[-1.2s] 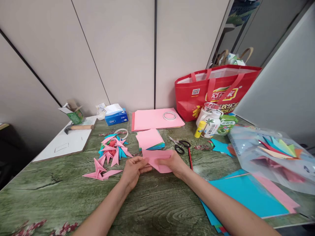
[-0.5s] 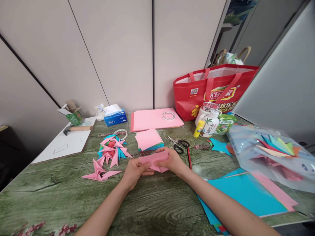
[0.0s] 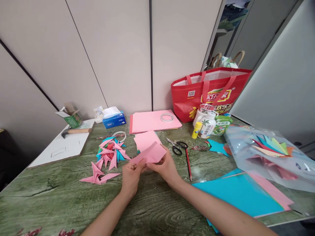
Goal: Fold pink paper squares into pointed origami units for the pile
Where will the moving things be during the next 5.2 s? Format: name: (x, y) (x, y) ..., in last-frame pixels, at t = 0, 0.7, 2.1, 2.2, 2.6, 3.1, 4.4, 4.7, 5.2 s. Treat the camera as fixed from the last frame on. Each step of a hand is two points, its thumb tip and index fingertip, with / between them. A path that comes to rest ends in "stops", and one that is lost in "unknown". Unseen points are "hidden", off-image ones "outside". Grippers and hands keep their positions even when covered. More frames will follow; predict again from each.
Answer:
pink origami paper square: (150, 155) (145, 152) (154, 176) (154, 176) (151, 175) (149, 177) (152, 179) stops
left hand: (146, 161)/(147, 162) (146, 160)/(146, 159) (152, 165)/(154, 166) (151, 164)/(153, 165) (149, 162)/(149, 166) (148, 160)/(149, 164) (153, 165)/(151, 168) stops
right hand: (148, 165)/(158, 146) (151, 162)/(154, 153) (156, 157)/(155, 158) (156, 159)/(154, 159) (155, 157)/(153, 151) (152, 164)/(146, 159) (152, 168)/(152, 163) (152, 168)/(152, 163) (152, 165)/(151, 164)

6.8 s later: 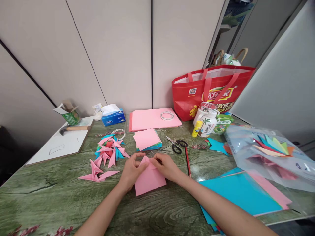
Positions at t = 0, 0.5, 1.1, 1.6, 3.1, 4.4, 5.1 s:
pink origami paper square: (149, 177) (149, 176) (146, 169) (145, 165) (147, 158) (149, 154) (150, 154)
left hand: (150, 163)/(146, 157) (148, 161)/(144, 155) (145, 158)/(141, 155) (141, 155)/(140, 155) (141, 157)/(140, 147) (142, 157)/(143, 149) (147, 161)/(146, 151)
right hand: (151, 160)/(154, 166) (152, 159)/(155, 165) (153, 158)/(155, 163) (150, 162)/(152, 155) (154, 165)/(147, 161) (150, 160)/(152, 161) (153, 159)/(158, 154)

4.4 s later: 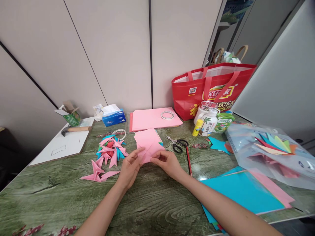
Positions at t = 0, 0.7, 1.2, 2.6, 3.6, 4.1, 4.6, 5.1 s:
pink origami paper square: (150, 153) (150, 154) (154, 159) (154, 158) (154, 159) (154, 160) (155, 162) (153, 157)
left hand: (143, 156)/(144, 149) (148, 161)/(146, 150) (153, 165)/(151, 157) (149, 162)/(148, 154) (151, 164)/(149, 153) (151, 165)/(151, 157) (151, 166)/(153, 161) (149, 162)/(150, 159)
right hand: (151, 160)/(153, 161) (154, 159)/(159, 154) (154, 164)/(152, 161) (155, 161)/(152, 156) (154, 163)/(153, 157) (154, 164)/(155, 158) (156, 167)/(156, 159) (154, 164)/(155, 160)

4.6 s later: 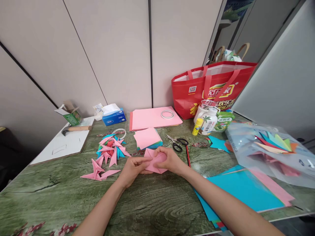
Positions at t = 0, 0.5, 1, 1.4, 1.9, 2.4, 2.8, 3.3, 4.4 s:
pink origami paper square: (155, 161) (152, 156) (153, 154) (150, 152) (149, 151) (150, 153) (152, 162) (148, 158) (148, 153)
left hand: (150, 164)/(153, 160) (148, 161)/(150, 158) (148, 161)/(149, 157) (145, 159)/(146, 155) (144, 157)/(144, 153) (144, 156)/(142, 146) (145, 158)/(143, 149) (144, 156)/(144, 149) (149, 161)/(147, 150)
right hand: (156, 166)/(156, 158) (153, 163)/(155, 159) (150, 164)/(159, 142) (151, 162)/(157, 142) (153, 158)/(155, 143) (154, 155)/(158, 146) (155, 155)/(156, 152) (156, 159)/(151, 153) (152, 158)/(155, 156)

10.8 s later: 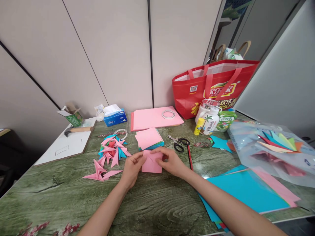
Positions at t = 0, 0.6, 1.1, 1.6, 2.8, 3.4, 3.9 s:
pink origami paper square: (152, 162) (153, 159) (149, 152) (151, 152) stops
right hand: (159, 161)/(151, 155) (157, 158)/(154, 157) (154, 163)/(148, 162) (155, 158)/(150, 157) (154, 158)/(156, 155) stops

